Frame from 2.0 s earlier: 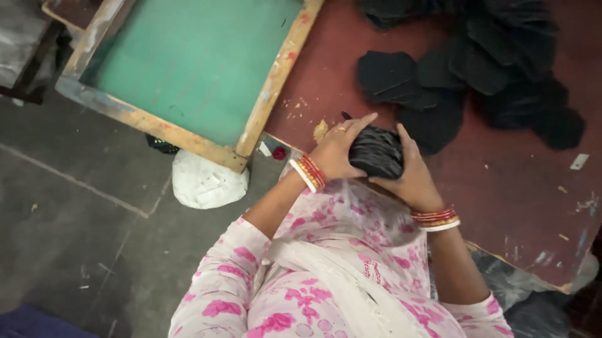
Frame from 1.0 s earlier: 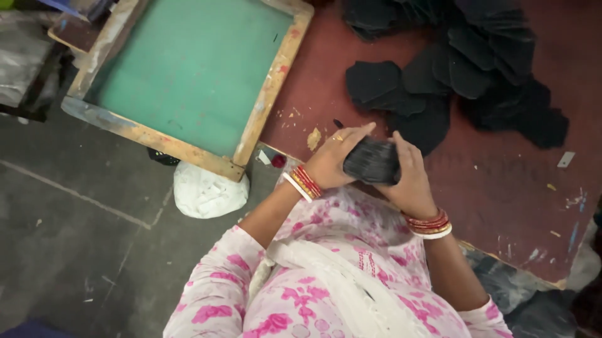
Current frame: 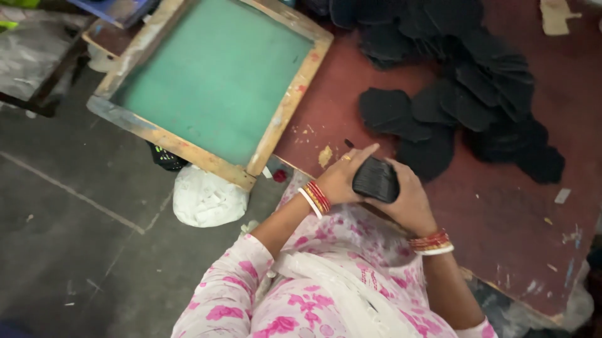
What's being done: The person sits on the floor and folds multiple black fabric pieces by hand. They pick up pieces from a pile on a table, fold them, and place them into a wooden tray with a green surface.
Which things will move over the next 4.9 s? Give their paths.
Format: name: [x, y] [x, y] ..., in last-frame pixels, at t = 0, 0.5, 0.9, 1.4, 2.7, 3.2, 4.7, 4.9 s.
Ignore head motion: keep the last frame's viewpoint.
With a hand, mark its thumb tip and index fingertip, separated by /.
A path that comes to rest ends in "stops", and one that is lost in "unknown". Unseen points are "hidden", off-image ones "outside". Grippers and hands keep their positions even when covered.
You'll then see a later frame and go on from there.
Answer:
thick stack of black fabric pieces: [375, 179] [374, 131] [281, 39] [250, 31] outside outside hidden hidden
stack of black fabric pieces: [388, 113] [388, 113] [388, 113] [388, 113] [388, 113] [395, 100] [347, 174] [351, 178]
left hand: [369, 202]/[376, 144] [283, 158]/[281, 150] [317, 176]/[311, 161] [234, 233]/[226, 224] [246, 227]/[240, 217] [357, 193]/[356, 173] [337, 178]/[340, 166] [346, 183]/[347, 170]
right hand: [367, 199]/[391, 156] [383, 156]/[408, 115] [293, 55]/[313, 13] [264, 42]/[280, 5] [299, 150]/[301, 119] [400, 125]/[390, 98] [416, 176]/[432, 157] [392, 178]/[398, 173]

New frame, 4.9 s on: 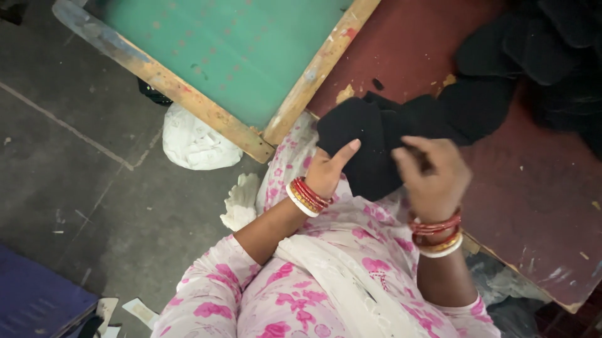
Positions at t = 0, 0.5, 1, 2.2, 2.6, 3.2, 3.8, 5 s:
stack of black fabric pieces: [362, 144] [376, 152] [350, 148] [370, 154] [362, 145] [353, 142] [334, 164] [343, 163]
left hand: [354, 143]/[357, 128] [360, 154]/[366, 133] [335, 143]/[341, 129] [356, 184]/[351, 125] [347, 166]/[342, 122] [342, 153]/[336, 118] [323, 158]/[317, 125] [324, 157]/[318, 142]
right hand: [409, 145]/[417, 140] [399, 150]/[408, 150] [432, 148]/[439, 140] [397, 149]/[408, 128] [451, 143]/[459, 141] [370, 130]/[379, 122] [455, 144]/[436, 141] [436, 134]/[472, 109]

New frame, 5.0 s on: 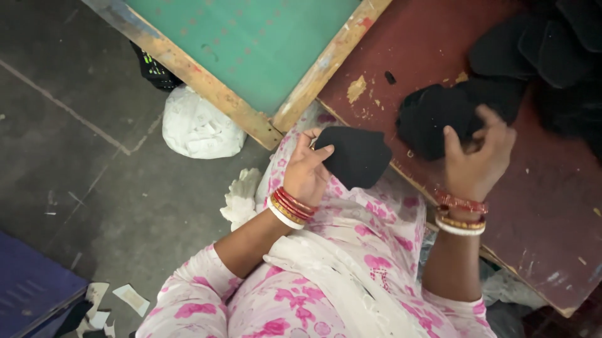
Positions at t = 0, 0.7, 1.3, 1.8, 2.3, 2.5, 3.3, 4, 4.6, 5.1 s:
stack of black fabric pieces: [354, 157] [437, 116] stops
small bunch of black fabric pieces: [494, 99] [494, 99] [479, 113] [461, 155] [405, 138] [402, 141] [379, 136] [377, 140] [375, 141] [382, 148]
left hand: [330, 151]/[326, 135] [367, 173]/[372, 143] [358, 173]/[362, 146] [389, 166]/[385, 122] [372, 157]/[369, 129] [376, 161]/[374, 128] [350, 148]/[355, 127] [356, 160]/[364, 133] [342, 144]/[357, 127] [355, 150]/[369, 133]
right hand: [445, 133]/[484, 109] [425, 134]/[461, 111] [464, 125]/[517, 100] [452, 148]/[471, 103] [424, 152]/[443, 133] [415, 160]/[435, 136] [444, 141]/[475, 121] [382, 182]/[390, 146] [457, 140]/[472, 120] [413, 161]/[422, 155]

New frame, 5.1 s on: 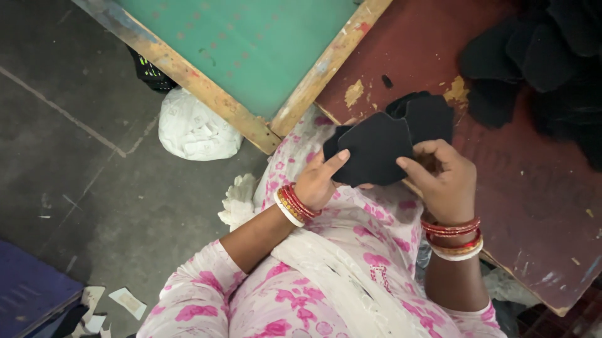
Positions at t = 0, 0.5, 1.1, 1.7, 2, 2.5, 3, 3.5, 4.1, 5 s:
stack of black fabric pieces: [423, 117] [423, 117] [423, 117] [423, 117] [423, 117] [423, 117] [423, 117] [423, 117] [423, 117] [450, 110]
small bunch of black fabric pieces: [369, 150] [356, 149] [366, 144] [358, 136] [365, 169] hidden hidden hidden hidden hidden
black fabric piece: [493, 103] [493, 103] [493, 103] [493, 103] [493, 103] [493, 103] [490, 96] [495, 119] hidden hidden
left hand: [345, 151]/[359, 133] [336, 145]/[354, 131] [346, 154]/[356, 131] [326, 137]/[357, 126] [354, 170]/[360, 151] [331, 155]/[330, 134] [331, 157]/[336, 146] [331, 158]/[336, 150] [364, 163]/[362, 130] [375, 126]/[358, 73]
right hand: [403, 161]/[412, 155] [453, 140]/[467, 128] [391, 155]/[404, 143] [439, 134]/[464, 110] [383, 168]/[391, 142] [455, 130]/[483, 112] [495, 116]/[500, 100] [533, 115]/[534, 92] [451, 108]/[472, 87] [411, 133]/[454, 82]

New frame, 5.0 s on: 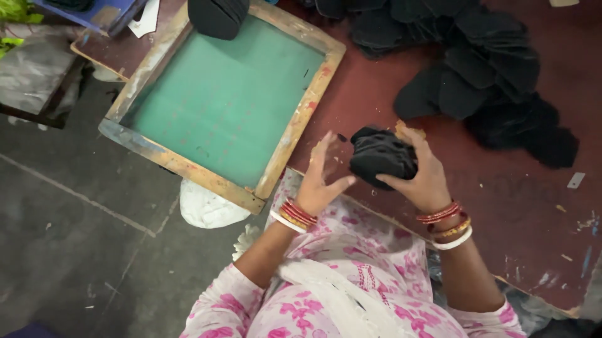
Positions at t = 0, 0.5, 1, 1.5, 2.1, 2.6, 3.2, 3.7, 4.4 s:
stack of black fabric pieces: [383, 158] [369, 162] [364, 158] [363, 161] [361, 163] [268, 94] [219, 49] [221, 50] [221, 32]
loose bunch of black fabric pieces: [494, 64] [494, 64] [494, 64] [494, 64] [494, 64] hidden hidden hidden [506, 75]
left hand: [348, 177]/[326, 136] [368, 191]/[354, 135] [365, 188]/[351, 129] [358, 178]/[347, 126] [359, 178]/[346, 125] [250, 190]/[216, 172] [236, 248]/[215, 238] [236, 246]/[215, 234] [269, 237]/[266, 229]
right hand: [380, 177]/[404, 130] [361, 189]/[390, 128] [360, 183]/[383, 131] [360, 182]/[378, 132] [366, 181]/[372, 142] [286, 108]/[289, 69] [235, 68]/[244, 23] [230, 61]/[257, 26] [479, 84]/[501, 69]

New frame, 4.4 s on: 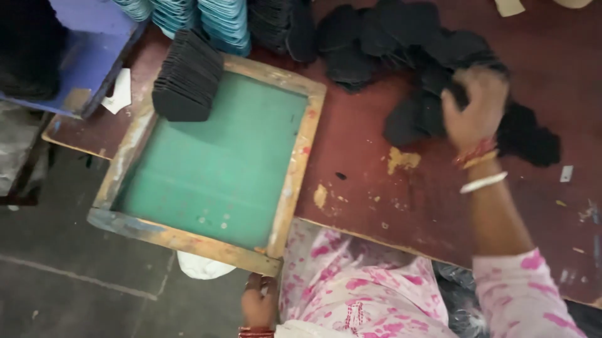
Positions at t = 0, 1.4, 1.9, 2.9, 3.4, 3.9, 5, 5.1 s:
loose bunch of black fabric pieces: [463, 86] [324, 216] [318, 213] [326, 217] [318, 229] [306, 195] [297, 201] [296, 202]
left hand: [271, 279]/[266, 271] [323, 213]/[324, 196] [333, 205]/[321, 177] [334, 209]/[323, 178] [346, 219]/[320, 179] [315, 201]/[283, 177] [304, 200]/[280, 173] [305, 201]/[278, 171]
right hand: [441, 96]/[457, 80] [371, 208]/[373, 183] [346, 183]/[373, 148] [410, 216]/[416, 196] [333, 204]/[340, 168] [422, 180]/[405, 169] [429, 210]/[397, 195] [424, 209]/[394, 199]

